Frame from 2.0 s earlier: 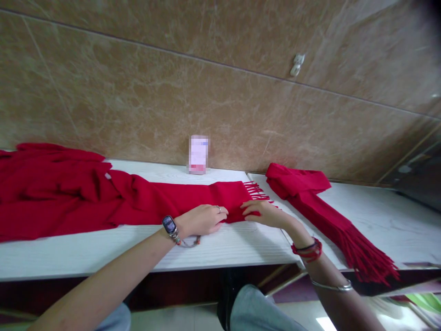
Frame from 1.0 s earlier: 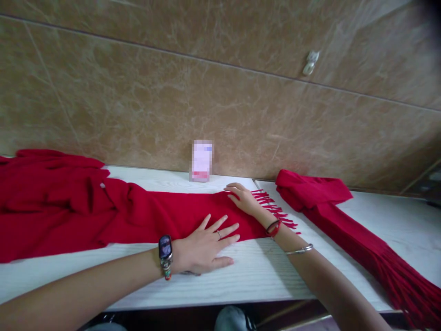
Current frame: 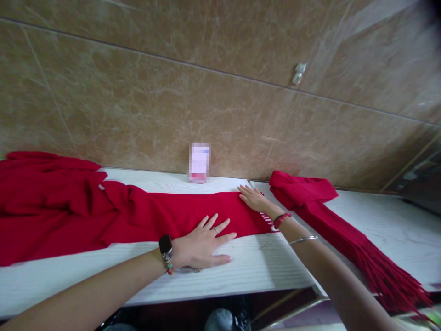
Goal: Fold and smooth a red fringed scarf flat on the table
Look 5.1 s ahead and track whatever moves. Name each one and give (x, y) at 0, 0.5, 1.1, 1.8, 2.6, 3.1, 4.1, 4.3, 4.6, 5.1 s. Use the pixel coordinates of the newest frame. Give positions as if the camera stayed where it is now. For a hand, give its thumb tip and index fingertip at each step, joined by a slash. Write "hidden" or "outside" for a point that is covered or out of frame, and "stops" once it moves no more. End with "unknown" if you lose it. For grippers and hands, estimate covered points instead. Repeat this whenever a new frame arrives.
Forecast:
red fringed scarf: (185, 212) (185, 214) (185, 212) (186, 209) (186, 206) (174, 211) (173, 210) (173, 211) (175, 211) (179, 207)
right hand: (240, 197)/(236, 188) (247, 204)/(239, 198) (238, 201)/(233, 191) (236, 206)/(232, 199) (230, 215)/(228, 207) (186, 226)/(185, 211) (205, 220)/(200, 209) (204, 219)/(200, 208) (203, 219)/(200, 208) (235, 232)/(220, 223)

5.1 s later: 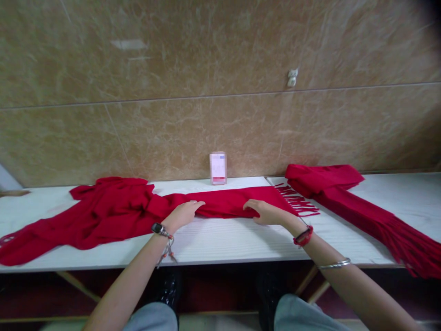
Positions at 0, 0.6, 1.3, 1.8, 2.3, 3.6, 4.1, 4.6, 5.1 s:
red fringed scarf: (209, 202) (214, 200) (212, 200) (212, 200) (213, 200) (212, 203) (213, 204) (216, 208) (215, 209)
left hand: (191, 211)/(205, 203) (202, 209)/(214, 210) (226, 210)/(232, 211) (229, 212)/(235, 211) (231, 215)/(233, 217) (235, 220)/(241, 222) (233, 222)/(246, 223) (271, 242)/(270, 223) (273, 241)/(276, 231)
right hand: (256, 218)/(242, 212) (254, 209)/(250, 209) (255, 210)/(253, 208) (254, 208)/(253, 209) (260, 211)/(257, 214) (271, 218)/(268, 221) (273, 220)/(271, 223) (275, 205)/(267, 205) (262, 205)/(253, 194)

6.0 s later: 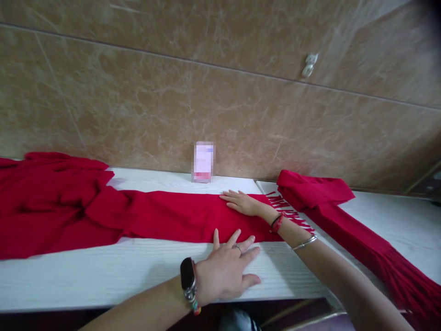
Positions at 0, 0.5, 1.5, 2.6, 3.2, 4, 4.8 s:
left hand: (264, 282)/(263, 251) (261, 280)/(263, 250) (254, 252)/(256, 225) (217, 221)/(220, 208) (203, 213)/(183, 199) (202, 207)/(198, 195) (205, 205)/(198, 195)
right hand: (227, 205)/(219, 198) (236, 207)/(225, 200) (245, 206)/(240, 195) (240, 211)/(232, 196) (234, 225)/(227, 209) (234, 225)/(226, 210) (247, 210)/(243, 200)

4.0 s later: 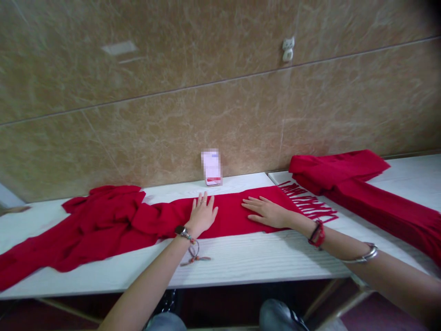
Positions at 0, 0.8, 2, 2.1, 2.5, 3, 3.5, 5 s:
red fringed scarf: (205, 215) (210, 216) (211, 213) (211, 213) (205, 212) (204, 207) stops
left hand: (217, 207)/(213, 197) (220, 205)/(213, 197) (233, 212)/(230, 201) (233, 210)/(231, 200) (237, 216)/(235, 204) (238, 235)/(237, 224) (234, 218)/(237, 213) (235, 231)/(240, 230)
right hand: (247, 218)/(239, 206) (261, 203)/(256, 194) (263, 201)/(259, 191) (261, 200)/(258, 189) (250, 218)/(242, 205) (261, 225)/(245, 218) (254, 212)/(252, 211) (260, 225)/(255, 232)

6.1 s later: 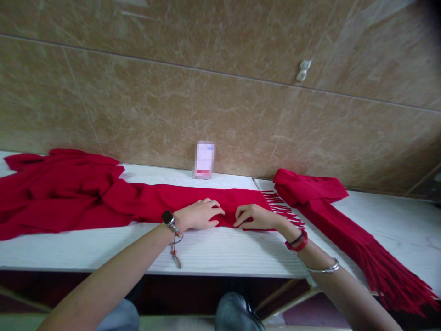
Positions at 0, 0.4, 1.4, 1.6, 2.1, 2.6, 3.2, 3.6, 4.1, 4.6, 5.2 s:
left hand: (219, 221)/(225, 215) (221, 214)/(226, 214) (227, 207)/(234, 202) (216, 196)/(217, 190) (224, 207)/(224, 197) (228, 214)/(233, 205) (224, 217)/(221, 199) (193, 228)/(205, 214) (178, 214)/(200, 211) (186, 214)/(194, 208) (186, 216)/(191, 210)
right hand: (239, 228)/(233, 229) (239, 229)/(233, 230) (238, 228)/(233, 229) (238, 228)/(235, 229) (239, 225)/(238, 226) (240, 208)/(236, 209) (237, 218)/(231, 201) (230, 229)/(219, 213) (232, 225)/(214, 221) (206, 220)/(202, 213) (209, 213)/(208, 217)

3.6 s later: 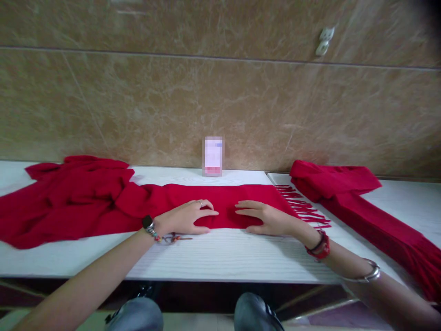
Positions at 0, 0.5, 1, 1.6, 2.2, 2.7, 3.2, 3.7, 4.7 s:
left hand: (207, 230)/(219, 215) (190, 216)/(213, 211) (199, 215)/(206, 209) (199, 217)/(203, 211) (198, 211)/(199, 210) (196, 210)/(198, 209) (197, 207)/(200, 209) (198, 210)/(200, 209) (194, 221)/(202, 218)
right hand: (247, 230)/(233, 213) (248, 225)/(229, 221) (220, 220)/(215, 213) (222, 213)/(221, 217) (210, 215)/(211, 213) (212, 214)/(213, 210) (210, 211)/(211, 208) (211, 211)/(209, 207) (210, 220)/(207, 222)

